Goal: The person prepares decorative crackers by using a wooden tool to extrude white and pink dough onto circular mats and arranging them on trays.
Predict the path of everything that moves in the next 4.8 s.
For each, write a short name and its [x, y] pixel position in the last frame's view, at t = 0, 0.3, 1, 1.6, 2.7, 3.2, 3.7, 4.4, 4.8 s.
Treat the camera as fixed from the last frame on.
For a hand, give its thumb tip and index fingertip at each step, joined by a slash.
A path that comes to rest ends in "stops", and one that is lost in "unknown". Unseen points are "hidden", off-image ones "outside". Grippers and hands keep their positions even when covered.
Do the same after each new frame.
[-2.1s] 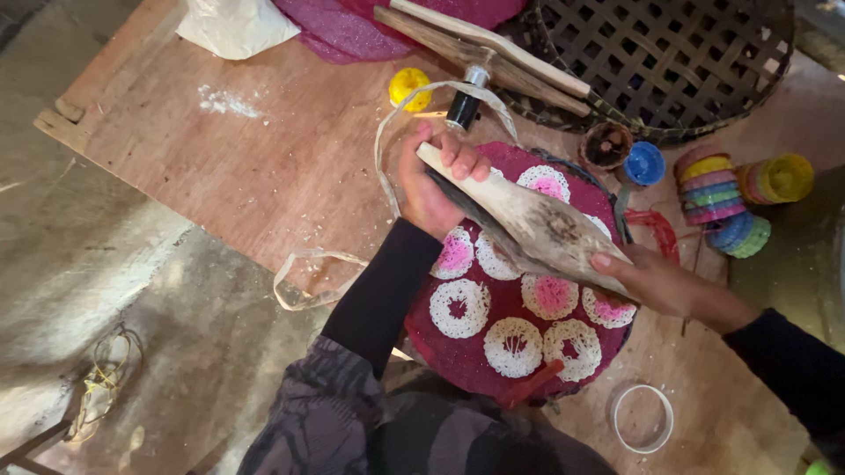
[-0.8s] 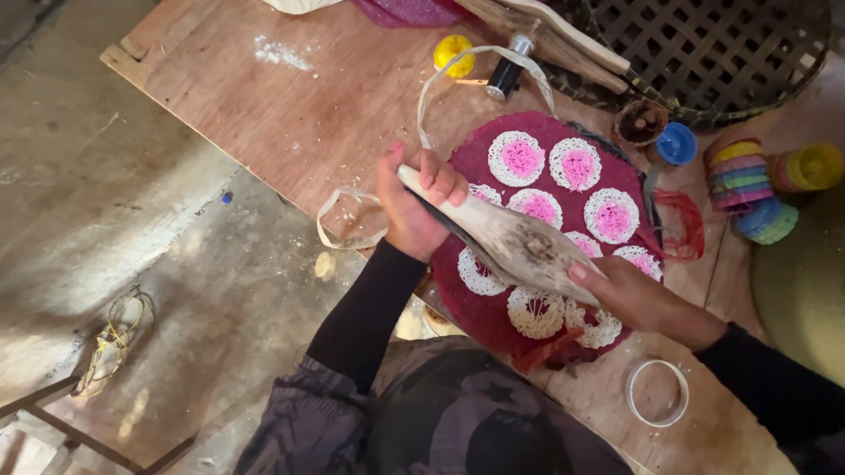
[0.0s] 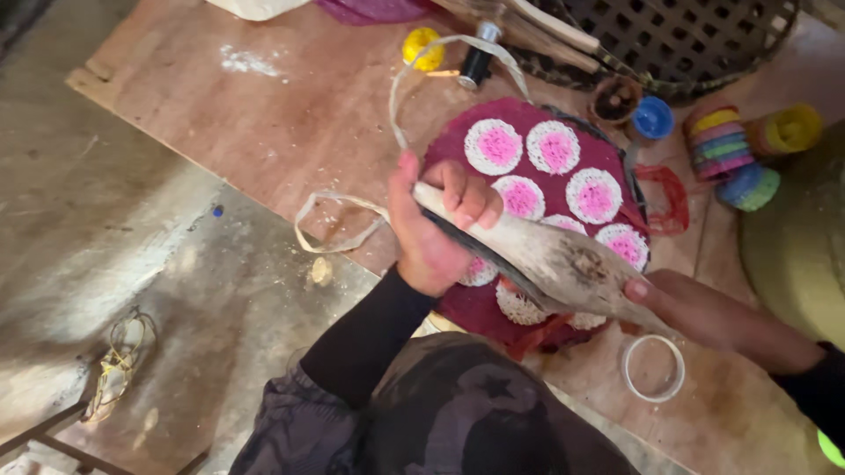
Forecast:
pale wooden press handle with white plunger: [552, 260] [568, 277] [585, 270] [651, 294] [658, 309] [687, 291] [647, 275] outside outside
dark wooden press handle with dough barrel: [515, 277] [534, 292] [546, 281] [616, 302] [617, 305] [643, 279] [642, 315] [653, 325] [693, 361]
left hand: [403, 157]/[440, 210] [457, 189]/[475, 226] [452, 165]/[496, 221] [559, 185]/[582, 230] [635, 315]/[636, 302] [621, 312]/[631, 308] [675, 330]/[700, 301] [619, 368]/[615, 329] [695, 409]/[729, 348]
right hand: [629, 281]/[622, 311] [627, 300]/[651, 344] [649, 306]/[638, 307] [707, 329]/[713, 365] [724, 364]/[702, 385] [742, 358]/[723, 377] [793, 363]/[782, 341] [794, 410]/outside outside

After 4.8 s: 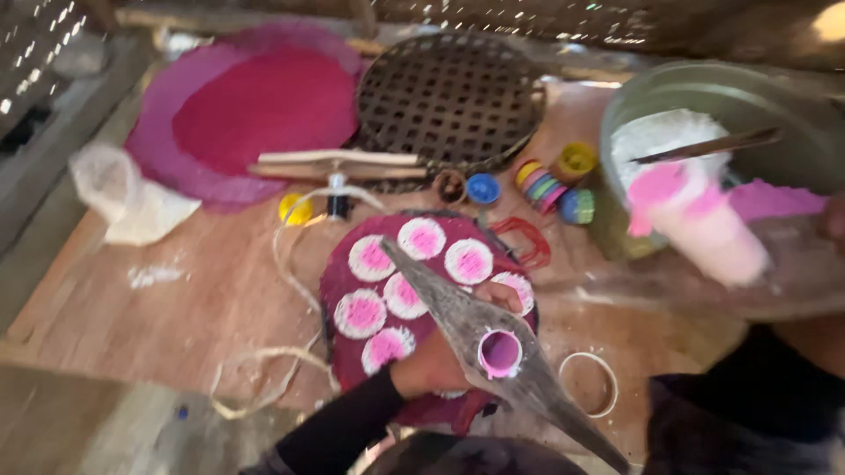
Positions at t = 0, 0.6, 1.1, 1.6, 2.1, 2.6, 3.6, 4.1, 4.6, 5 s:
pale wooden press handle with white plunger: [726, 270] [539, 235] [441, 229] [390, 239] [389, 239] [411, 245] [548, 175] [486, 153] [495, 128] [490, 144]
dark wooden press handle with dough barrel: [495, 350] [413, 244] [397, 314] [439, 333] [451, 320] [472, 325] [567, 229] [531, 202] [538, 166] [533, 183]
long wooden spatula for pink dough: [758, 256] [758, 256] [758, 256] [772, 267] [816, 237] [795, 226] [744, 259] [706, 287] [609, 132] [551, 190]
left hand: [509, 386]/[517, 327] [451, 256]/[446, 213] [373, 286]/[372, 235] [307, 248]/[323, 217] [356, 251]/[372, 244] [375, 262]/[392, 259] [590, 198]/[578, 193] [534, 185]/[531, 149] [586, 168]/[545, 133] [550, 144]/[503, 147]
right hand: [833, 152]/[821, 156] [600, 256]/[599, 240] [541, 273]/[541, 264] [766, 258]/[763, 238] [813, 219]/[813, 214] [756, 227]/[762, 231] [818, 244]/[820, 231] [620, 248]/[636, 223] [672, 181]/[671, 163] [591, 279]/[601, 221]

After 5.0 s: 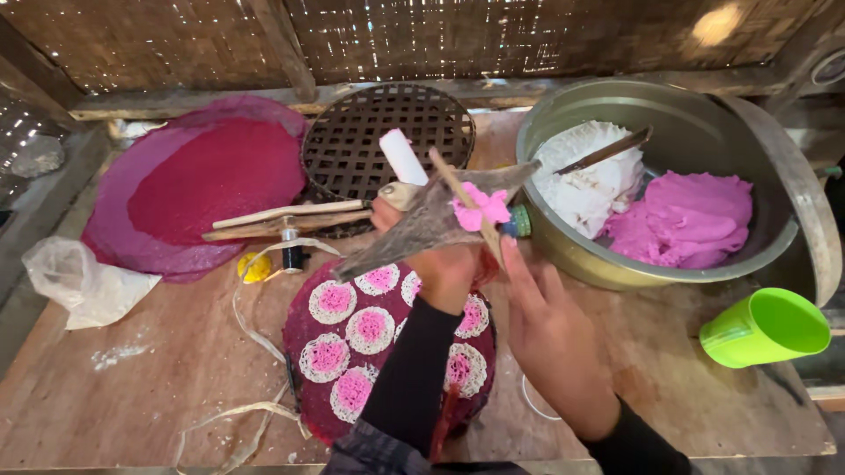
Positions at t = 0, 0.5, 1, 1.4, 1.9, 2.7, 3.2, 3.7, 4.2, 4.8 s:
pale wooden press handle with white plunger: [403, 187] [411, 204] [454, 224] [428, 357] [328, 340] [411, 307] [426, 310] [449, 301] [448, 296] [572, 292]
dark wooden press handle with dough barrel: [449, 215] [457, 230] [363, 232] [339, 317] [371, 359] [433, 332] [447, 334] [457, 329] [446, 321] [621, 291]
long wooden spatula for pink dough: [478, 215] [518, 266] [703, 224] [673, 222] stops
left hand: [455, 179]/[417, 187] [466, 215]/[427, 199] [407, 233]/[397, 203] [358, 272]/[377, 248] [461, 370]/[438, 336] [500, 357]/[473, 292] [355, 297]/[405, 303] [376, 293]/[401, 319] [359, 274]/[390, 306] [276, 327]/[269, 323]
right hand: [514, 296]/[507, 242] [552, 307]/[550, 284] [689, 229]/[678, 214] [574, 272]/[551, 260] [544, 331]/[539, 258] [582, 334]/[555, 322] [576, 302]/[585, 335] [558, 311]/[578, 327] [551, 318]/[552, 315] [657, 364]/[697, 347]

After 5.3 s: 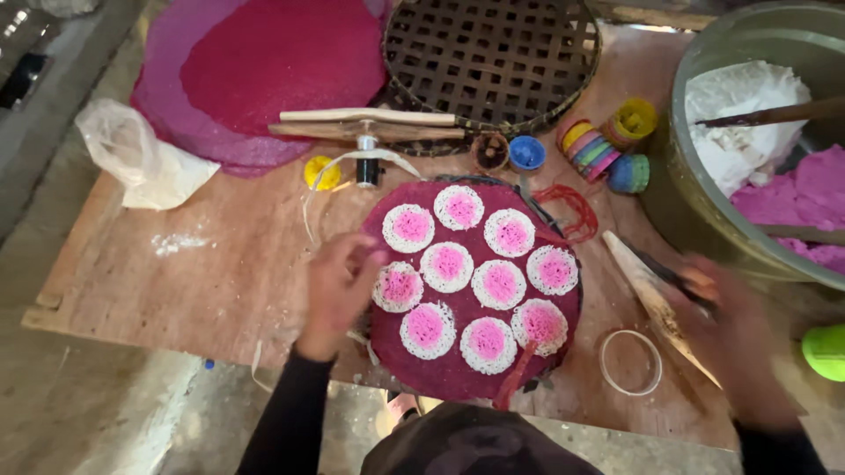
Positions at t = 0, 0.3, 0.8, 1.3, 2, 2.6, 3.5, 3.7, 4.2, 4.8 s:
pale wooden press handle with white plunger: [656, 301] [690, 310] [756, 327] stops
dark wooden press handle with dough barrel: [673, 280] [687, 287] [711, 300] stops
blue plastic cup mold: [526, 153] [526, 153] [446, 174] [416, 182] [392, 235] [389, 317] [389, 326] stops
dark brown plastic cup mold: [490, 150] [490, 150] [490, 150] [490, 150] [490, 150] [490, 150] [555, 228] [591, 302] [602, 337] [584, 333]
green plastic cup mold: hidden hidden hidden hidden hidden hidden hidden [555, 304] [563, 335] [551, 332]
left hand: [381, 256]/[371, 244] [446, 267]/[436, 256] [338, 309]/[330, 304] [342, 312]/[334, 308] [354, 284]/[331, 260] [370, 313]/[365, 311] [516, 360]/[511, 337] [553, 381]/[542, 355] [545, 373]/[531, 350] [545, 375]/[537, 358]
right hand: [669, 297]/[692, 267] [525, 155]/[535, 160] [458, 165]/[456, 154] [420, 173]/[420, 161] [403, 226]/[395, 207] [502, 143]/[521, 125] [576, 217]/[572, 205] [614, 292]/[610, 281] [628, 329]/[627, 315] [610, 324]/[605, 312]

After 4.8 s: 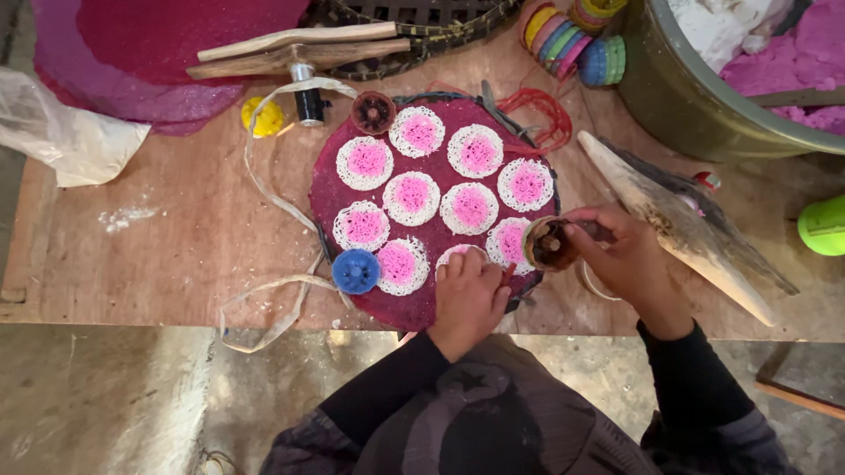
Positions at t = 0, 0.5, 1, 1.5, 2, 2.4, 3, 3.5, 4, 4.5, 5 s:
dark brown plastic cup mold: [551, 244] [520, 279] [523, 274] [545, 119] [216, 172] stops
green plastic cup mold: [531, 247] [503, 286] [505, 283] [527, 270] stops
round tray with maroon mat and crackers: [433, 211] [433, 211] [433, 211] [433, 211] [433, 211] [433, 211] [432, 201] [406, 206] [264, 241] [246, 263] [176, 273]
left hand: [508, 291]/[498, 277] [517, 371]/[517, 359] [523, 364]/[525, 342] [537, 368]/[532, 347] [474, 370]/[481, 354] [325, 234]/[306, 223] [279, 199]/[256, 195] [182, 184]/[193, 188] outside outside outside
right hand: [570, 232]/[566, 219] [529, 267]/[527, 255] [535, 264]/[533, 251] [566, 112]/[572, 105] [568, 143]/[570, 138] [591, 174]/[584, 169] [538, 172]/[519, 163] [513, 177]/[494, 167] [370, 175]/[355, 174] [328, 184]/[317, 183] [262, 211]/[251, 209]

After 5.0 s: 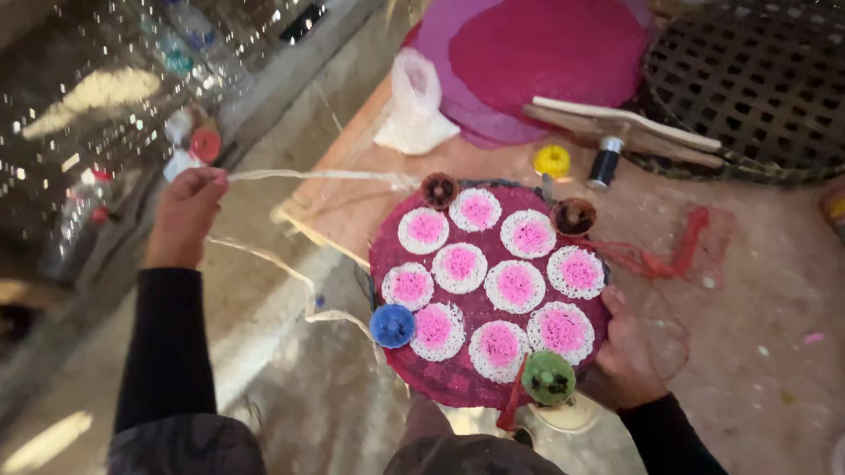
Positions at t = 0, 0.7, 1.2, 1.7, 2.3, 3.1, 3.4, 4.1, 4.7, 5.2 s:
round tray with maroon mat and crackers: [486, 293] [463, 288] [469, 284] stops
plastic bag of flour: [415, 108] [415, 108] [439, 119] [479, 49] [493, 65] stops
woven bamboo tray: [753, 86] [753, 86] [753, 86] [753, 86] [753, 86] outside outside outside [793, 430] [832, 432]
wooden press with metal barrel: [621, 132] [621, 132] [621, 132] [621, 132] [621, 132] [621, 132] [621, 132] [590, 170] [595, 167] [516, 109]
left hand: [223, 186]/[225, 182] [420, 184]/[395, 121] [423, 99]/[423, 84] [462, 42]/[466, 25] [382, 135]/[367, 98] [394, 312]/[388, 304] [634, 299]/[622, 275] [683, 207]/[631, 183] [660, 194]/[622, 178] [662, 139]/[658, 96]
right hand: [606, 292]/[587, 281] [585, 305]/[593, 291] [612, 327]/[625, 313] [630, 351]/[636, 343] [628, 279]/[638, 270] outside outside outside outside [702, 172]/[690, 175]

